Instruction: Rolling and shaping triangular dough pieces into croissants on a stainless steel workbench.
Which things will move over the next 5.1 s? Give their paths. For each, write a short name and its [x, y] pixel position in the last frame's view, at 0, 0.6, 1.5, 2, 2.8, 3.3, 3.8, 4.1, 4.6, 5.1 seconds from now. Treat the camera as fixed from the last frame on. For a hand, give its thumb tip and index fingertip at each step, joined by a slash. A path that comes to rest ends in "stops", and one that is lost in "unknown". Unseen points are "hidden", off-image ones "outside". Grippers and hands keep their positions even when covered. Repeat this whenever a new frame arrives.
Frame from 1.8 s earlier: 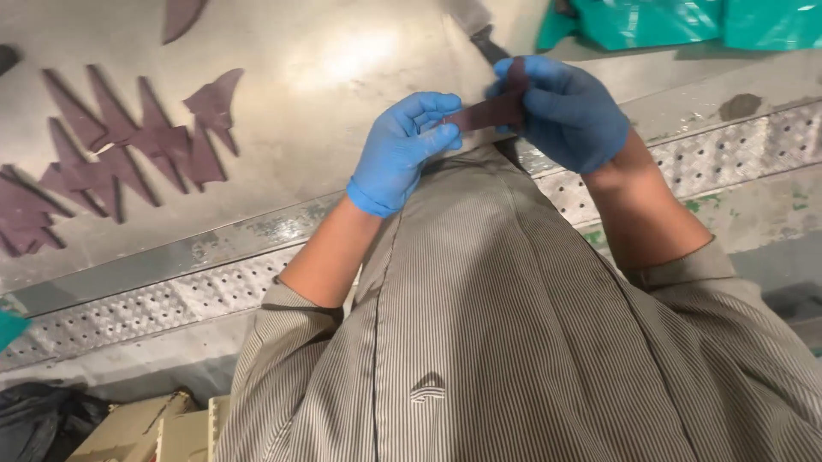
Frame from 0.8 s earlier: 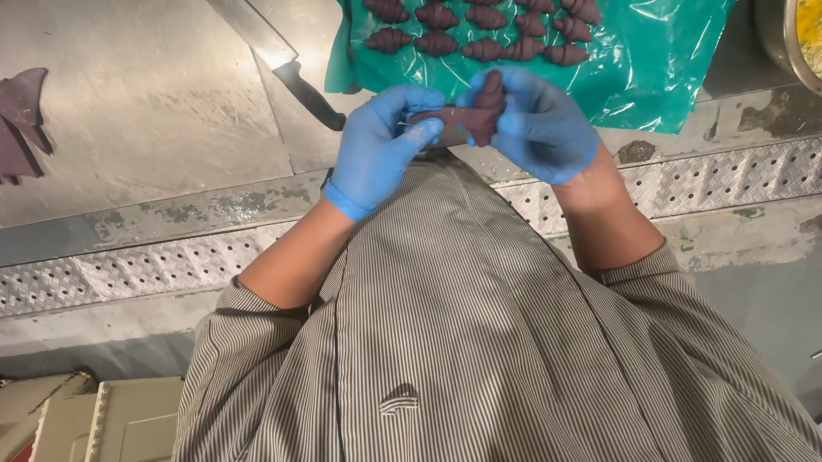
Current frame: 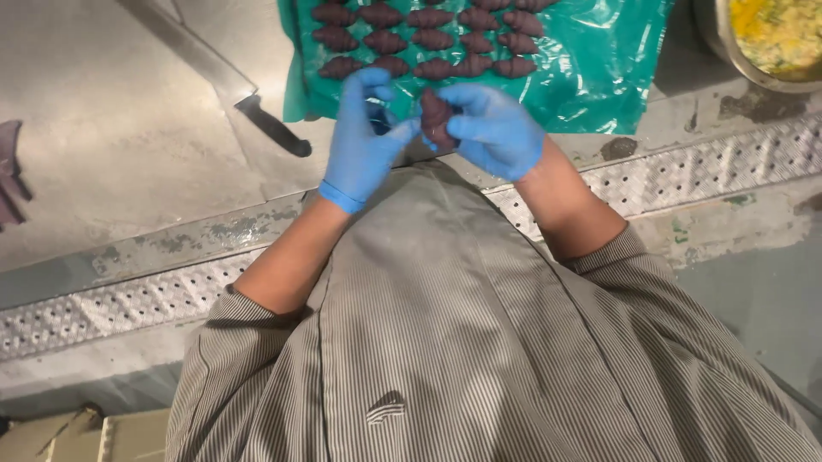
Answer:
purple dough piece: hidden hidden hidden [35, 51] [75, 183] [56, 204] [154, 182] [165, 201] [174, 171] [178, 174]
left hand: [414, 123]/[396, 83] [389, 105]/[382, 81] [28, 75]/[28, 86] [18, 64]/outside [55, 195]/[50, 186] [130, 172]/[190, 180] [202, 184]/[233, 200] [181, 199]/[144, 180] [266, 237]/[254, 189] [218, 210]/[204, 185]
right hand: [463, 121]/[432, 106] outside [461, 18]/outside [223, 140]/[218, 122] [79, 187]/[73, 177] [93, 199]/[84, 203] [153, 156]/[155, 161] [185, 166]/[180, 164] [209, 148]/[207, 145] [244, 147]/[246, 153]

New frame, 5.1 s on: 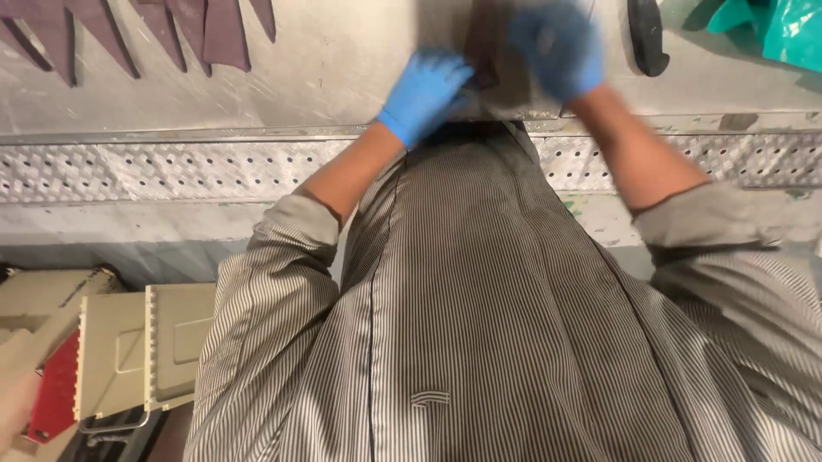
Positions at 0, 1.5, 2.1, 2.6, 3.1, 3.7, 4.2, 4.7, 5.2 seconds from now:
purple dough piece: [484, 41] [484, 18] outside [533, 80] [775, 151] outside outside outside outside
left hand: [469, 100]/[472, 63] [461, 97]/[471, 47] [414, 68]/[394, 15] [483, 79]/[500, 46] [683, 134]/[698, 104] outside outside outside [814, 41]/outside
right hand: [529, 29]/[530, 37] [469, 95]/[481, 50] [468, 28]/outside [556, 76]/[542, 34] outside/[808, 116] outside outside outside outside

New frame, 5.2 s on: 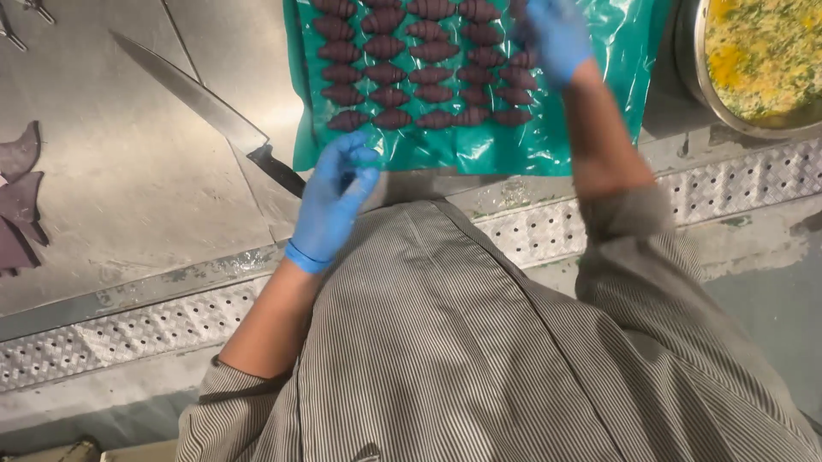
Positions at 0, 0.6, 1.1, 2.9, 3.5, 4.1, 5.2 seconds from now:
purple dough piece: [17, 155] [17, 155] [21, 145] [128, 200] [138, 204] [138, 199] [5, 262]
left hand: [374, 175]/[362, 136] [260, 158]/[260, 139] [11, 152]/outside [222, 265]/[215, 229] [195, 246]/[183, 217] [206, 223]/[185, 194] [112, 235]/[112, 205]
right hand: [531, 7]/[524, 5] [512, 10]/outside [343, 135]/[341, 120] [192, 181]/[195, 171] [214, 246]/[202, 224] [203, 228]/[189, 199] [42, 244]/[50, 247]

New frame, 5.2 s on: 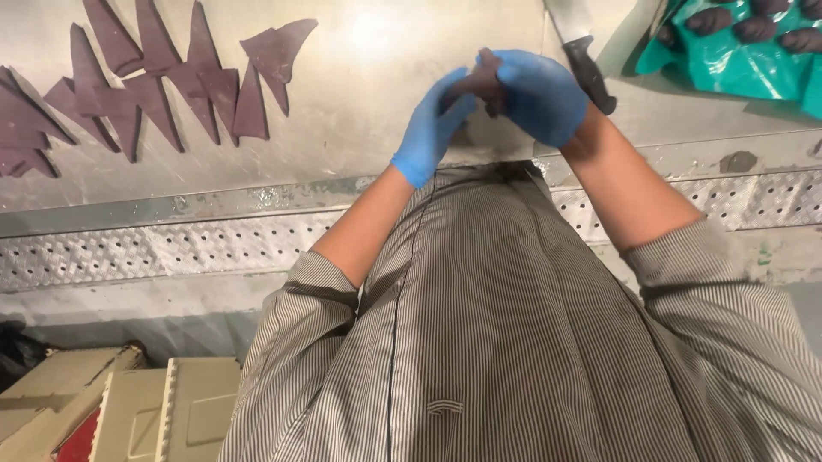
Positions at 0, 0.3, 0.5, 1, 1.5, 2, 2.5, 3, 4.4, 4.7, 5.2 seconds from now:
purple dough piece: [482, 82] [606, 102] [699, 116] outside outside outside hidden hidden hidden hidden hidden
left hand: [465, 98]/[457, 68] [570, 113]/[586, 75] [649, 113]/[662, 83] [821, 107]/outside outside outside [783, 56]/[780, 18] outside outside outside outside/[425, 14]
right hand: [499, 75]/[473, 86] [640, 105]/[615, 74] [743, 118]/[717, 84] outside outside outside outside outside outside outside [493, 4]/outside

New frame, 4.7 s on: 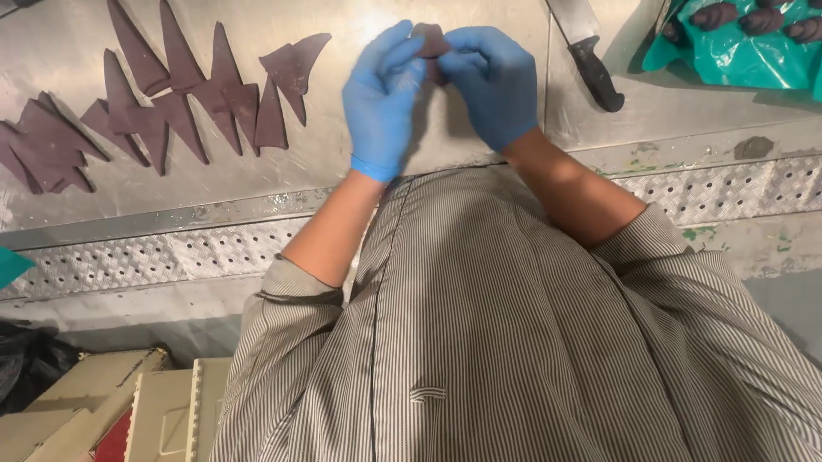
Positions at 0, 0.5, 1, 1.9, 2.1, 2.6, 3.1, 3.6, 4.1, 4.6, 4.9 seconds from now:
purple dough piece: [430, 49] [480, 71] [495, 71] [484, 64] [482, 64] [483, 78] [482, 78] [470, 71] [455, 74] [652, 94] [820, 79]
left hand: [413, 66]/[400, 27] [399, 59]/[425, 74] [473, 113]/[470, 112] [502, 159]/[517, 113] [487, 137]/[491, 105] [479, 112]/[475, 107] [477, 132]/[479, 95] [452, 108]/[441, 64] [442, 89]/[422, 62] [594, 93]/[605, 65] [732, 86]/[737, 63]
right hand: [450, 58]/[444, 45] [489, 75]/[481, 70] [498, 56]/[484, 63] unknown

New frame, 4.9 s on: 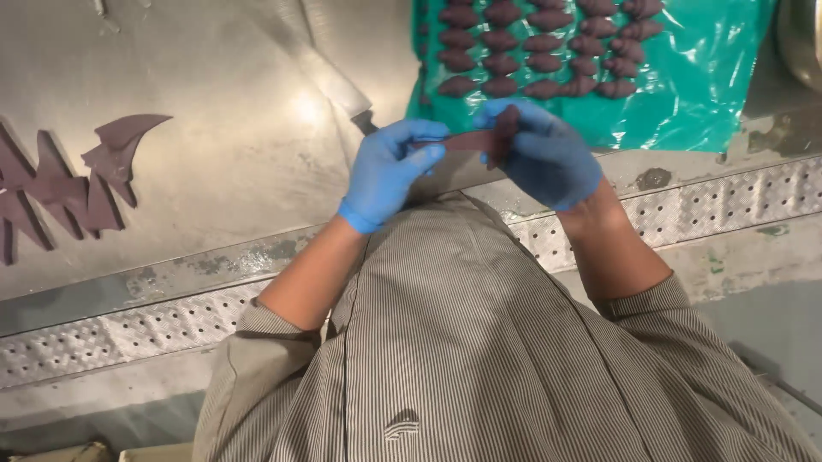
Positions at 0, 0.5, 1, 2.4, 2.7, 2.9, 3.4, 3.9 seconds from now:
purple dough piece: [492, 137] [575, 108] [589, 66] hidden hidden hidden hidden hidden
purple dough piece: [128, 131] [128, 131] [128, 131] [128, 131] [128, 131] [128, 131] [145, 115] [176, 129]
left hand: [433, 149]/[437, 129] [508, 103]/[511, 87] [547, 86]/[547, 73] [473, 102]/[465, 87] [433, 108]/[427, 96] [330, 107]/[314, 98] [125, 120]/[118, 104] [179, 121]/[176, 113]
right hand: [519, 140]/[500, 119] [595, 107]/[572, 92] [623, 66]/[588, 41] unknown

